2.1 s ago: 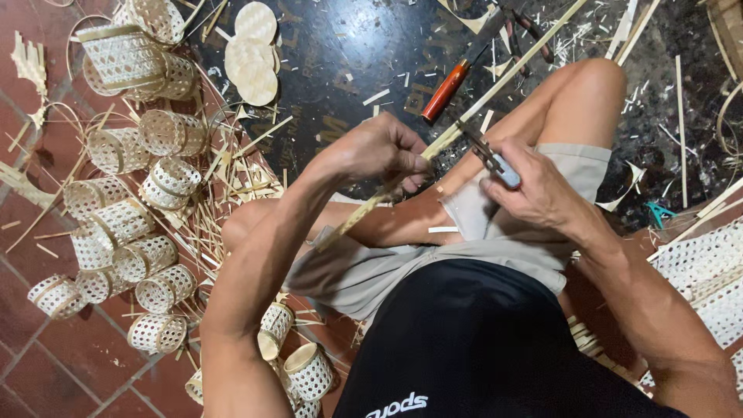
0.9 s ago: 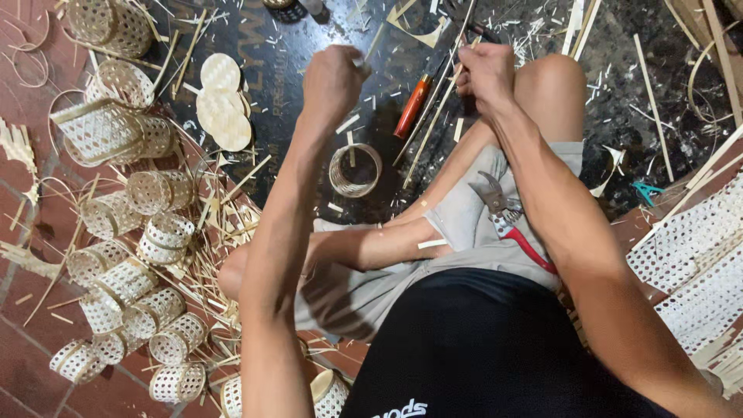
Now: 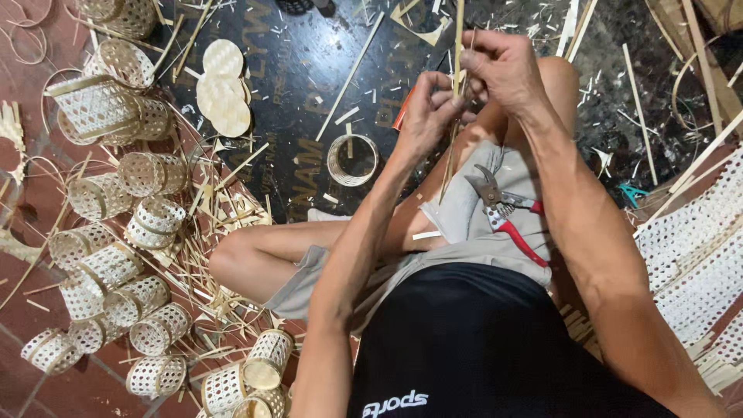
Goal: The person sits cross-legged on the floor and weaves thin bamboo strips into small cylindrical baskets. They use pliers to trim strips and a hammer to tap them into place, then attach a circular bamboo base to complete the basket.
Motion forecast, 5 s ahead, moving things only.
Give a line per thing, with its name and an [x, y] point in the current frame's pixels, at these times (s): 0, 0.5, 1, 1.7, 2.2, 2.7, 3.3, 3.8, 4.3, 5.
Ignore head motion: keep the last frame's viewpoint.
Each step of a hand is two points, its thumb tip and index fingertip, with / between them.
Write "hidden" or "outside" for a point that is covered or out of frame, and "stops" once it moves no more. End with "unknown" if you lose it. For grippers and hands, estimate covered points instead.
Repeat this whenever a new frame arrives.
red-handled pruning shears: [502, 211] [502, 211] [502, 211] [516, 205] [526, 181] [517, 190] [504, 183] stops
flexible pale bamboo strip: [459, 52] [445, 43] [436, 22] [429, 97] [449, 165] [420, 195] [450, 141] [311, 4] hidden hidden
marked bamboo measuring stick: [449, 157] [437, 93] [429, 80] [405, 163] [378, 214] [395, 213] [482, 139] [643, 46] hidden hidden
long bamboo offcut: hidden hidden hidden hidden [570, 77] [564, 40] stops
left hand: [466, 96]/[459, 84] [435, 112]/[442, 102] [428, 95]/[431, 76] [446, 63]/[452, 68] [451, 167]/[457, 171] [463, 166]/[466, 171] [466, 105]/[466, 111] [335, 8]/[331, 3] outside [243, 262]/[234, 257]
right hand: [456, 48]/[449, 34] [428, 91]/[435, 80] [414, 108]/[409, 94] [513, 233]/[531, 186] [515, 206]/[510, 166] [506, 209]/[516, 183] [475, 155]/[470, 158] outside [434, 27]/[428, 33] [526, 36]/[523, 44]

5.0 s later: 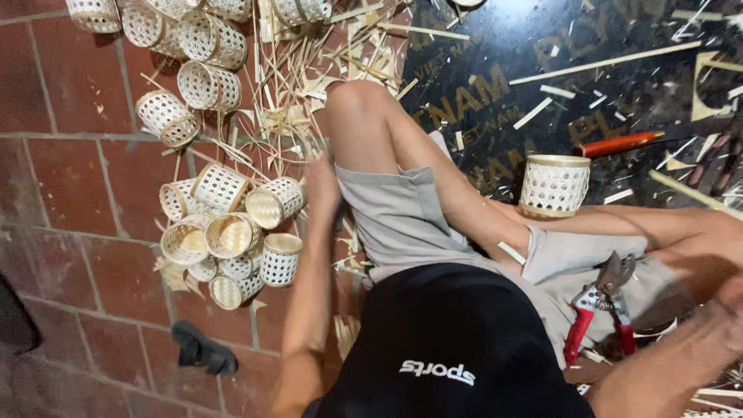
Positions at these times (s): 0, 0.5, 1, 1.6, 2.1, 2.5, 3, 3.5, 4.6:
grey plastic pipe: hidden [300, 117] [624, 143] [685, 275] [526, 235] [623, 152] [638, 247] [573, 180] [557, 135]
flexible pale bamboo strip: hidden [672, 203] [659, 334] [530, 293] [522, 223] [558, 238] [517, 246] [530, 184] [624, 267]
left hand: [325, 145]/[320, 133] [322, 159]/[329, 161] [533, 190]/[553, 205] [534, 277]/[558, 278] [524, 249]/[526, 241] [520, 185]/[521, 175] [521, 247]/[535, 245] [508, 194]/[484, 172] [489, 203]/[523, 189]
right hand: [739, 246]/[727, 248] outside/[733, 235] outside/[735, 399] [668, 195]/[646, 183] [540, 249]/[548, 221] [588, 305]/[596, 291] [594, 242]/[581, 242] [537, 213]/[543, 215] [698, 298]/[682, 296]

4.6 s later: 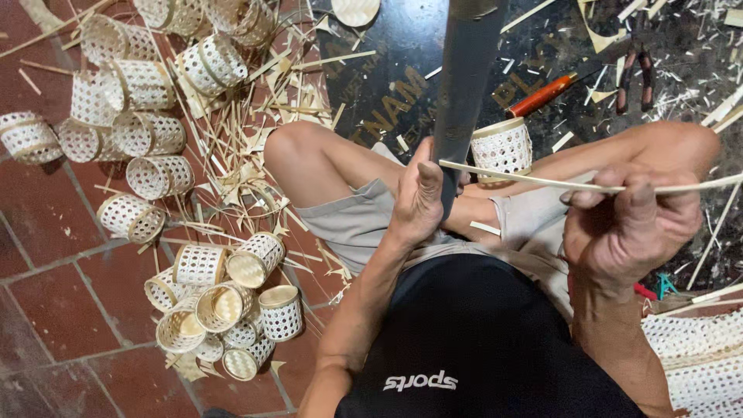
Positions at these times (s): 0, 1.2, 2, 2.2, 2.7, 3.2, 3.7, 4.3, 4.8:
grey plastic pipe: [464, 93] [545, 269] [526, 176] [505, 205] [491, 169] hidden hidden [271, 127] [271, 127]
dark-handled pliers: [635, 72] [635, 72] [635, 72] [635, 72] [635, 72] [635, 72] [635, 72] [635, 72] [629, 91]
flexible pale bamboo strip: [569, 186] [500, 221] [532, 199] [531, 219] [513, 209] [568, 131] [492, 211] [462, 250] [373, 172]
left hand: [427, 172]/[462, 152] [477, 252]/[472, 246] [489, 194]/[517, 242] [500, 219]/[500, 271] [480, 181]/[498, 215] [487, 248]/[508, 232] [486, 251]/[512, 245] [440, 166]/[446, 153] [359, 172]/[367, 164]
right hand: [642, 188]/[630, 192] [490, 207]/[491, 204] [569, 208]/[565, 200] [539, 222]/[542, 191] [534, 202]/[575, 189] [544, 169]/[531, 168] [555, 159]/[547, 148] [461, 202]/[454, 208] [586, 96]/[623, 72]

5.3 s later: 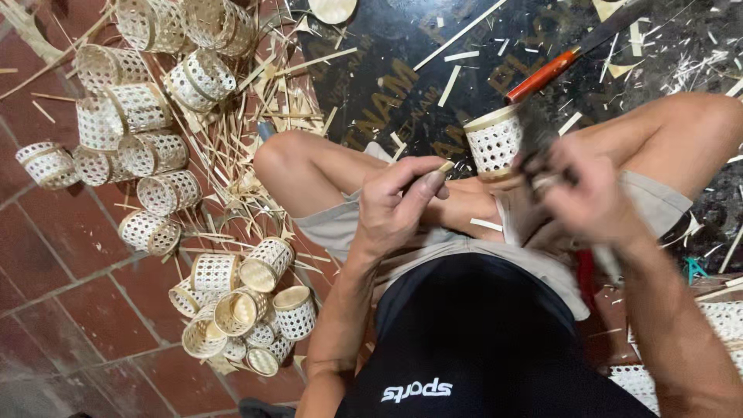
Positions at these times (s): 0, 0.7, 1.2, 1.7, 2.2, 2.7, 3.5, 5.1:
dark-handled pliers: [539, 157] [443, 220] [432, 224] [487, 213] [467, 195] [459, 204] [456, 239] hidden
flexible pale bamboo strip: [441, 170] [364, 178] [364, 177] [380, 223] [351, 165] [349, 171] [359, 177] [389, 183]
left hand: [434, 176]/[441, 166] [408, 213]/[408, 208] [401, 219]/[399, 214] [298, 163]/[312, 143] [412, 179]/[420, 170] [426, 190]/[425, 184] [422, 224]/[421, 217] [290, 175]/[300, 169]
right hand: [552, 180]/[556, 160] [476, 242]/[464, 230] [465, 245]/[465, 239] [505, 220]/[499, 204] [492, 213]/[496, 196] [484, 210]/[492, 203] [483, 253]/[473, 242] unknown

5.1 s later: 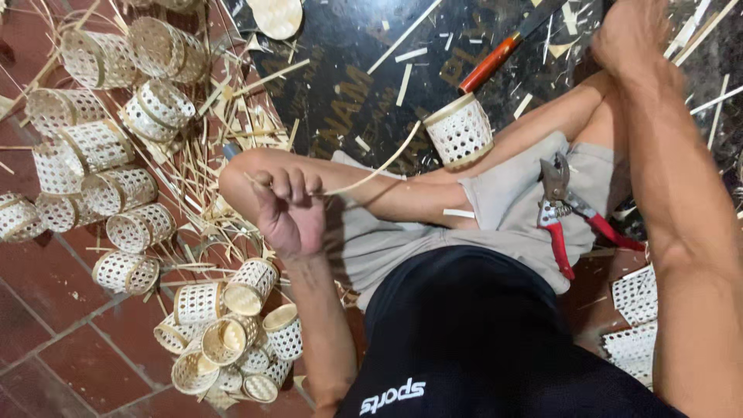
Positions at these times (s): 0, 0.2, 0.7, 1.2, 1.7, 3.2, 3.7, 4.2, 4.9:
small woven bamboo basket: [459, 131] [459, 131] [423, 87] [401, 125] [401, 125] [411, 95] [415, 95] [415, 95] [416, 86]
flexible pale bamboo strip: [354, 183] [345, 194] [330, 191] [362, 184] [384, 163] [388, 169] [393, 172] stops
left hand: [255, 188]/[263, 180] [244, 197]/[250, 190] [235, 212]/[241, 203] [243, 204]/[262, 208] [351, 87]/[337, 71] [396, 66]/[385, 72] [404, 78]/[405, 81] [404, 82]/[403, 79] [407, 81]/[402, 56]

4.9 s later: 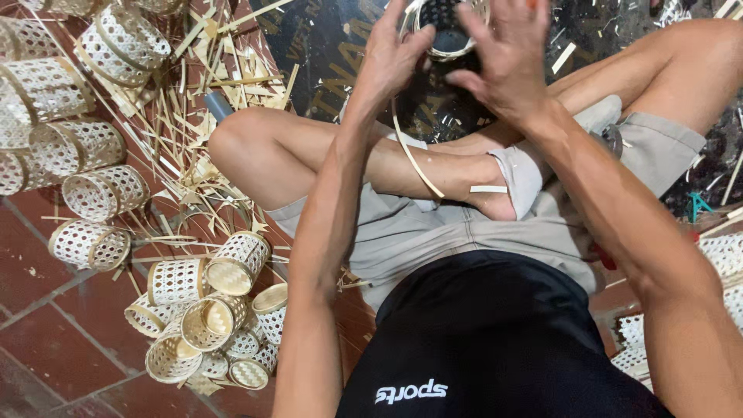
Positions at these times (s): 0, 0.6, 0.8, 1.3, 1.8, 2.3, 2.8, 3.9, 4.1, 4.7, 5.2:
small woven bamboo basket: [447, 26] [448, 23] [448, 23] [484, 3] [450, 54] [452, 58] [452, 58] [450, 72] [451, 71] [448, 63] [444, 59]
flexible pale bamboo strip: [403, 142] [431, 153] [580, 136] outside [502, 2] [494, 130] [490, 143] [454, 38] [456, 37] [452, 33] [448, 26]
left hand: [430, 25]/outside [360, 64]/[377, 61] [427, 52]/[416, 44] [418, 57]/[429, 40] [409, 94]/[417, 56] [360, 81]/[391, 64] [345, 119]/[376, 120] [428, 130]/[436, 109] [429, 129]/[437, 111] [429, 130]/[437, 111] [422, 119]/[430, 100]
right hand: [454, 74]/[468, 18] [507, 192]/[504, 186] [693, 194]/[676, 168] [552, 66]/[566, 31] [488, 74]/[473, 61] [649, 78]/[600, 88] [627, 69]/[598, 64] [479, 129]/[479, 116] [475, 124]/[479, 116] [466, 123]/[464, 109] [456, 107]/[463, 103]

